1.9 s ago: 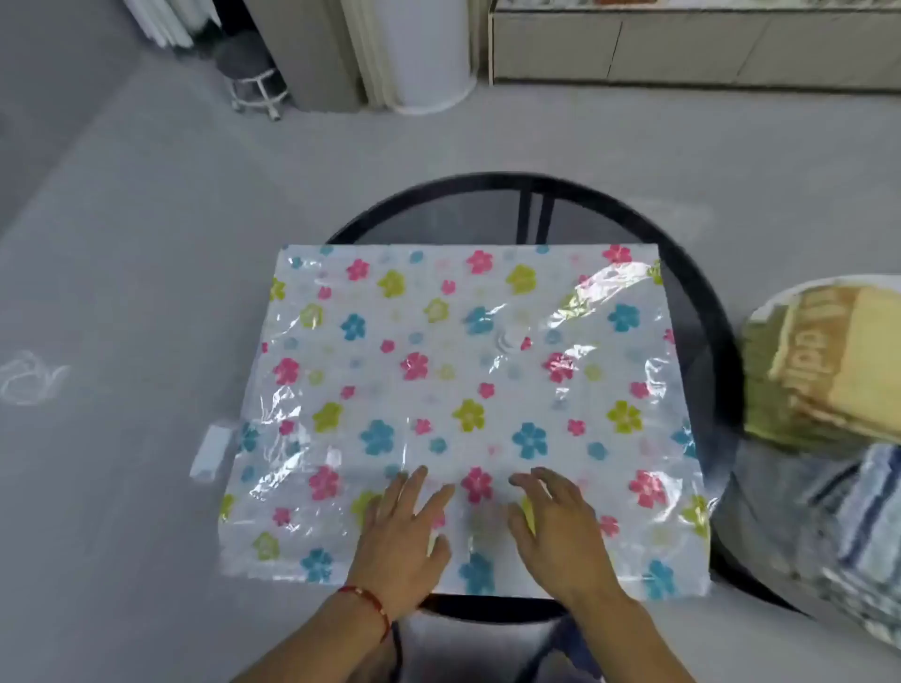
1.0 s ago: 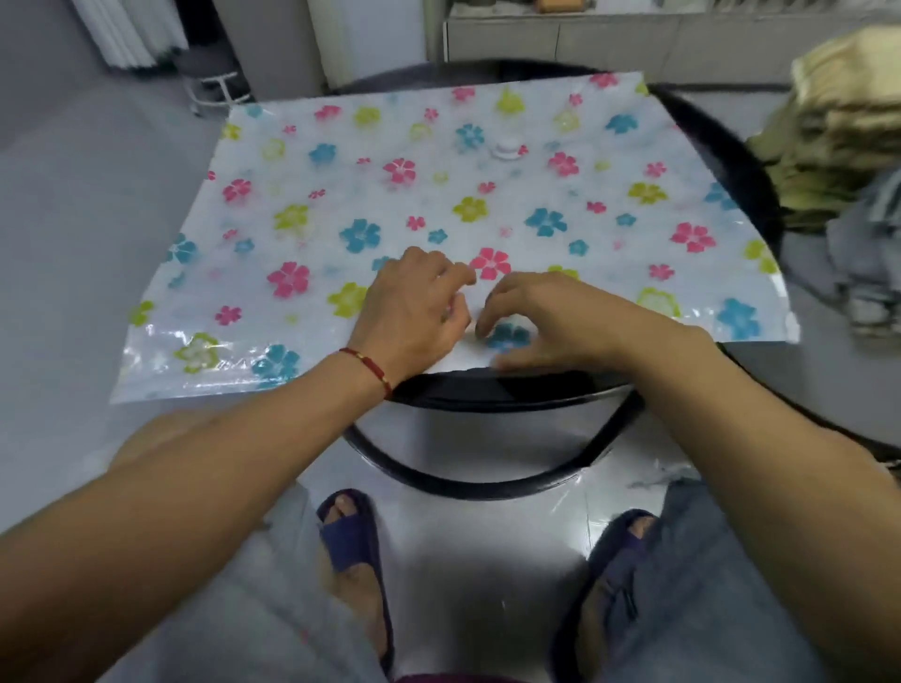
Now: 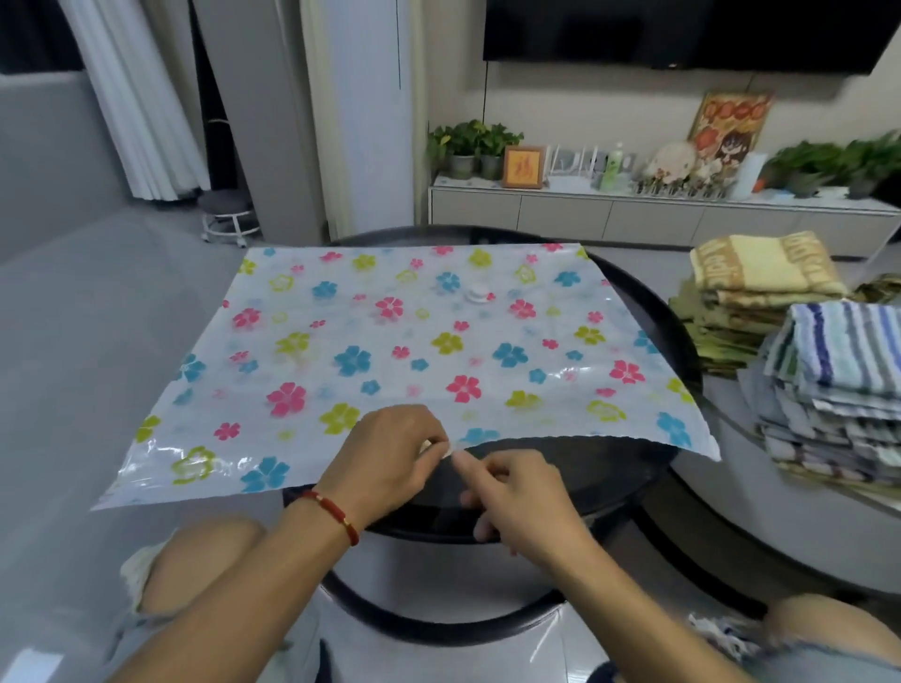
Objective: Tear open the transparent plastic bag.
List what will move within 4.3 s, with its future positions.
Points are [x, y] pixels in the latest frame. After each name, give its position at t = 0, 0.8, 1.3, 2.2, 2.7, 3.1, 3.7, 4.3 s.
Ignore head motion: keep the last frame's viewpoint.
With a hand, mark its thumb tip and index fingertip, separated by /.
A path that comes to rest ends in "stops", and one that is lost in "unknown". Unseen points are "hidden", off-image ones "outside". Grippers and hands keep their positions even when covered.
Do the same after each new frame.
flower-patterned plastic bag: [422, 345] [423, 330] [423, 337] [407, 337] [401, 329] [407, 347] [424, 348] [441, 342]
left hand: [448, 438]/[444, 447] [419, 369]/[429, 362] [418, 398]/[442, 410] [494, 380]/[523, 368] [486, 360]/[491, 343] [469, 320]/[475, 274] [413, 388]/[468, 341] [376, 382]/[415, 349]
right hand: [452, 446]/[463, 493] [454, 460]/[450, 490] [493, 454]/[473, 419] [527, 451]/[514, 442] [598, 436]/[571, 423] [597, 469]/[612, 400] [486, 463]/[475, 471] [393, 429]/[365, 410]

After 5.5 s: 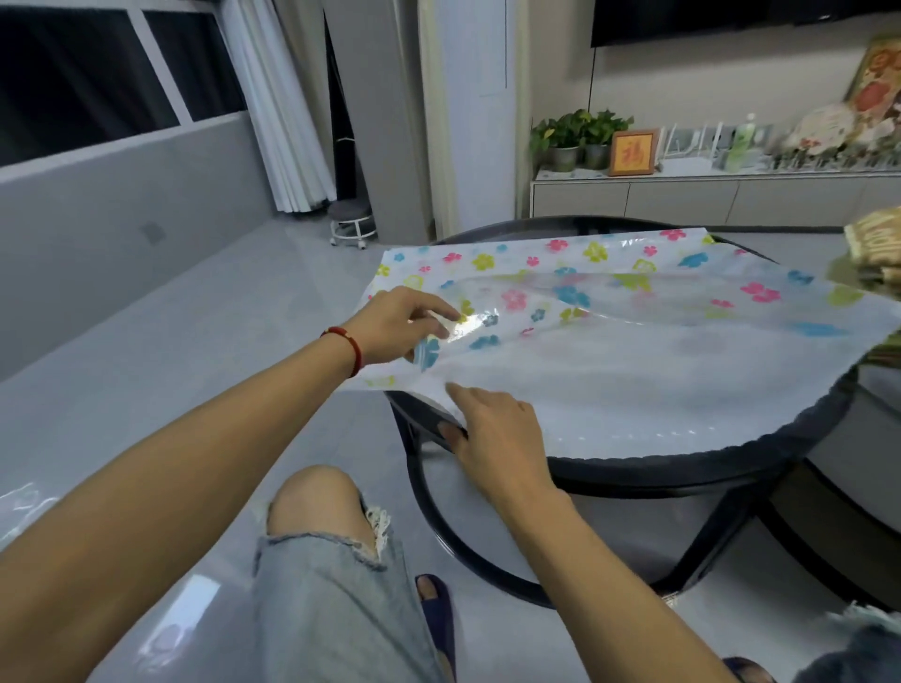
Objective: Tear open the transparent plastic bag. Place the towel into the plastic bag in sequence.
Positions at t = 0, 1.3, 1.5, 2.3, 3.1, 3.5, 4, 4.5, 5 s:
flower-patterned plastic bag: [577, 331] [566, 341] [560, 331] [565, 336] [543, 332] [580, 324] [566, 319] [587, 316] [561, 317]
blue striped towel: outside outside outside outside [875, 309] [661, 269] [647, 275] stops
left hand: [436, 321]/[459, 318] [578, 326]/[620, 297] [563, 291]/[601, 264] [637, 322]/[648, 262] [616, 303]/[642, 217] [629, 280]/[677, 201] [642, 286]/[680, 209] [650, 280]/[690, 222] [577, 348]/[601, 319]
right hand: [456, 417]/[454, 408] [588, 407]/[614, 375] [578, 399]/[593, 363] outside [875, 296]/[831, 287] [647, 301]/[651, 289] [696, 303]/[678, 301] outside outside

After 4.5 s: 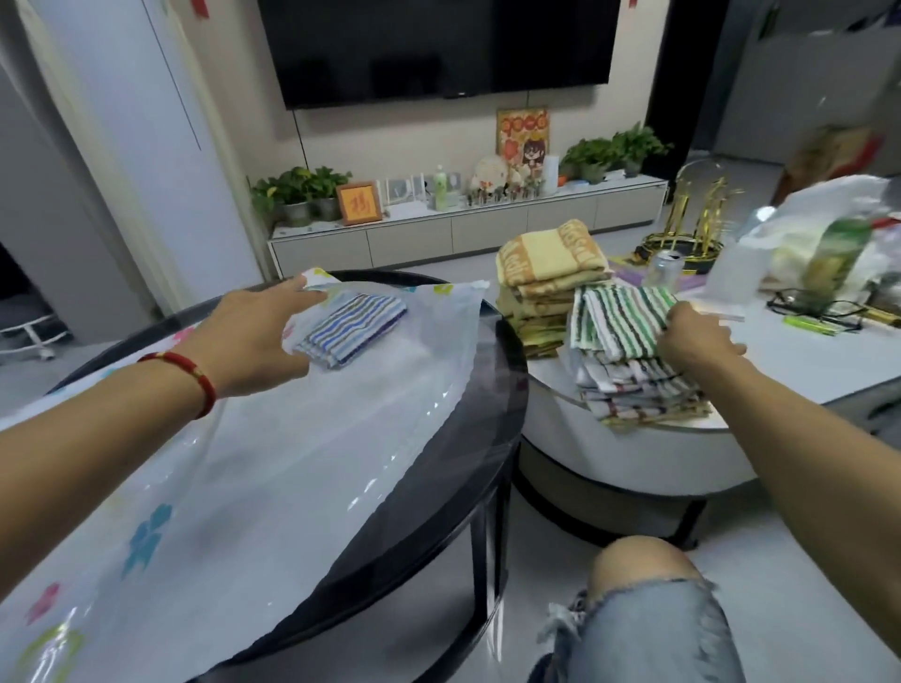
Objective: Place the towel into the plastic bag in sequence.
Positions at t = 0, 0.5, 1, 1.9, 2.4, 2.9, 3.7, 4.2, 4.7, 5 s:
flower-patterned plastic bag: [246, 423] [216, 433] [164, 476] [200, 460] [278, 441] [197, 489] [168, 491] [149, 494] [192, 481] [226, 463]
green striped towel: [629, 321] [629, 343] [286, 376] [249, 397] stops
white towel with red, blue and brown stripes: hidden [632, 342] [632, 342] [632, 342] [632, 334] [566, 427] [79, 510] [84, 478] [42, 473] [42, 473]
left hand: [305, 361]/[330, 290] [246, 464]/[275, 414] [184, 389]/[205, 271] [261, 403]/[277, 307] [311, 386]/[314, 298] [193, 521]/[210, 485] outside outside/[1, 394] [172, 486]/[218, 396] [307, 460]/[334, 387]
right hand: [683, 346]/[684, 334] [630, 322]/[608, 305] [309, 365]/[287, 341] [519, 366]/[519, 380] [653, 348]/[668, 315] [574, 358]/[545, 362] [68, 578]/[80, 553] [80, 551]/[63, 535] [402, 477]/[375, 480] [645, 349]/[638, 337]

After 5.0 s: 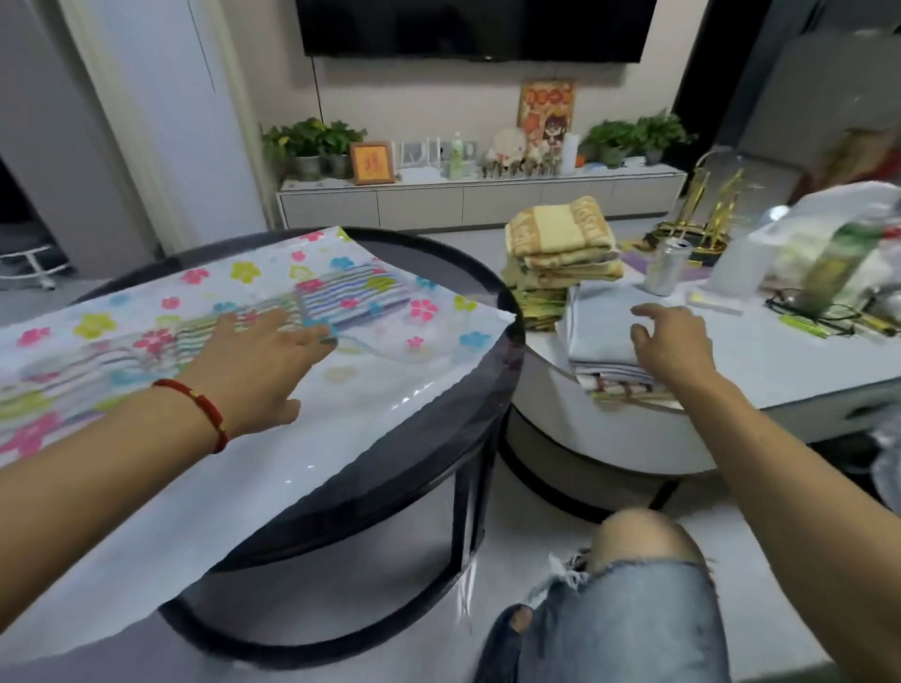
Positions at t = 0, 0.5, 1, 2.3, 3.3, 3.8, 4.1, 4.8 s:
flower-patterned plastic bag: [232, 387] [271, 391] [227, 391] [246, 388] [231, 408] [163, 430] [153, 418] [189, 397]
light gray towel: [619, 327] [620, 326] [476, 361] [346, 284] stops
white towel with red, blue and brown stripes: [619, 383] [619, 383] hidden [610, 347] [595, 366] [376, 423] [211, 406] [238, 304]
left hand: [308, 394]/[339, 329] [324, 300]/[331, 218] [286, 268]/[303, 169] [307, 297]/[333, 228] [283, 340]/[312, 299] [168, 381]/[191, 280] [153, 336]/[179, 229] [155, 305]/[178, 209]
right hand: [641, 327]/[636, 316] [644, 337]/[650, 297] [525, 309]/[489, 282] [631, 356]/[634, 352] [601, 320]/[580, 311] [401, 352]/[366, 339] [253, 340]/[229, 345] [251, 346]/[232, 330]

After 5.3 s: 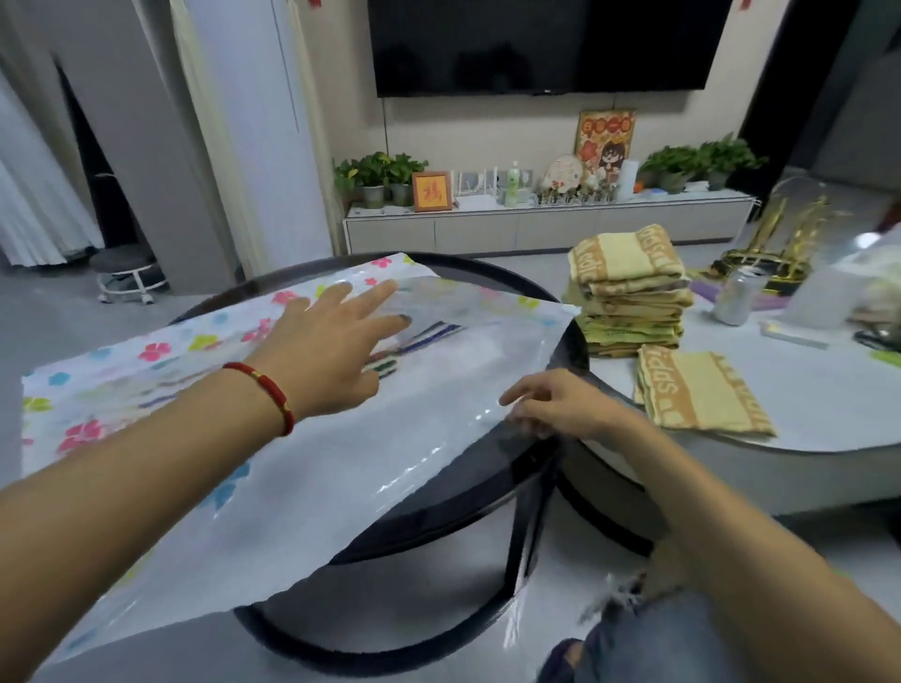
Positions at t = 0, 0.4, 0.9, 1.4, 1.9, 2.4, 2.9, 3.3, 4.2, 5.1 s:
flower-patterned plastic bag: [310, 415] [368, 392] [383, 384] [288, 431] [297, 399] [292, 394] [294, 416] [360, 378] [321, 395] [306, 411]
yellow towel with orange lettering: [700, 391] [688, 389] [667, 405] [527, 447] [230, 393] [226, 382] [145, 406] stops
yellow towel with orange lettering: [625, 255] [625, 255] [625, 255] [625, 255] [625, 255] [625, 255] [625, 255] [621, 253] [618, 347] [460, 360]
left hand: [379, 369]/[412, 314] [456, 373]/[481, 327] [427, 373]/[446, 351] [215, 476]/[233, 384] [131, 461]/[139, 317] [136, 433]/[137, 295] [316, 398]/[339, 337] [421, 366]/[437, 306] [420, 347]/[436, 247] [422, 354]/[429, 244]
right hand: [519, 408]/[505, 408] [716, 391]/[714, 385] [686, 401]/[668, 378] [539, 423]/[507, 395] [214, 387]/[211, 346] [138, 432]/[164, 396] [445, 426]/[428, 428] [632, 277]/[633, 274] [639, 307]/[613, 293] [471, 384]/[485, 369]

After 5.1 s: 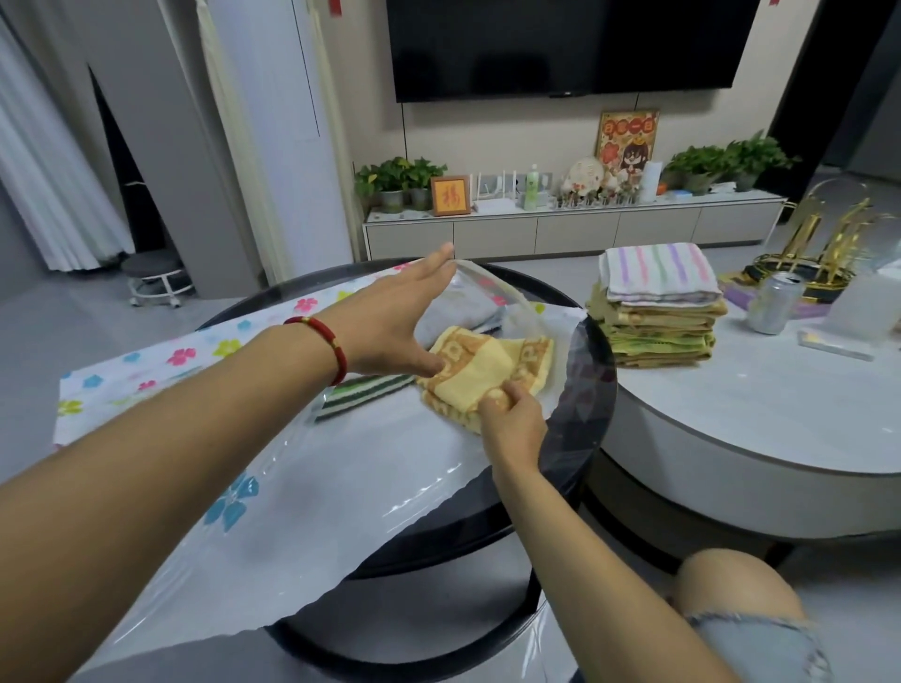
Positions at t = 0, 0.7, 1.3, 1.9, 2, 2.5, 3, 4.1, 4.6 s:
flower-patterned plastic bag: [331, 423] [371, 421] [421, 380] [364, 408] [342, 413] [305, 439] [306, 434] [313, 429] [395, 370]
white towel with pastel stripes: [657, 272] [657, 272] [649, 270] [663, 303] [665, 354] [358, 414] [353, 441] [367, 423] [401, 424]
left hand: [448, 366]/[455, 254] [486, 366]/[499, 306] [501, 335]/[513, 281] [424, 388]/[443, 346] [386, 416]/[408, 359] [310, 393]/[325, 287] [339, 401]/[353, 308] [367, 411]/[387, 325] [446, 359]/[457, 311]
right hand: [494, 395]/[509, 379] [649, 319]/[641, 333] [684, 279]/[697, 277] [703, 271]/[683, 254] [710, 298]/[676, 288] [367, 447]/[382, 419] [460, 403]/[457, 389] [407, 421]/[404, 413] [676, 281]/[683, 283]

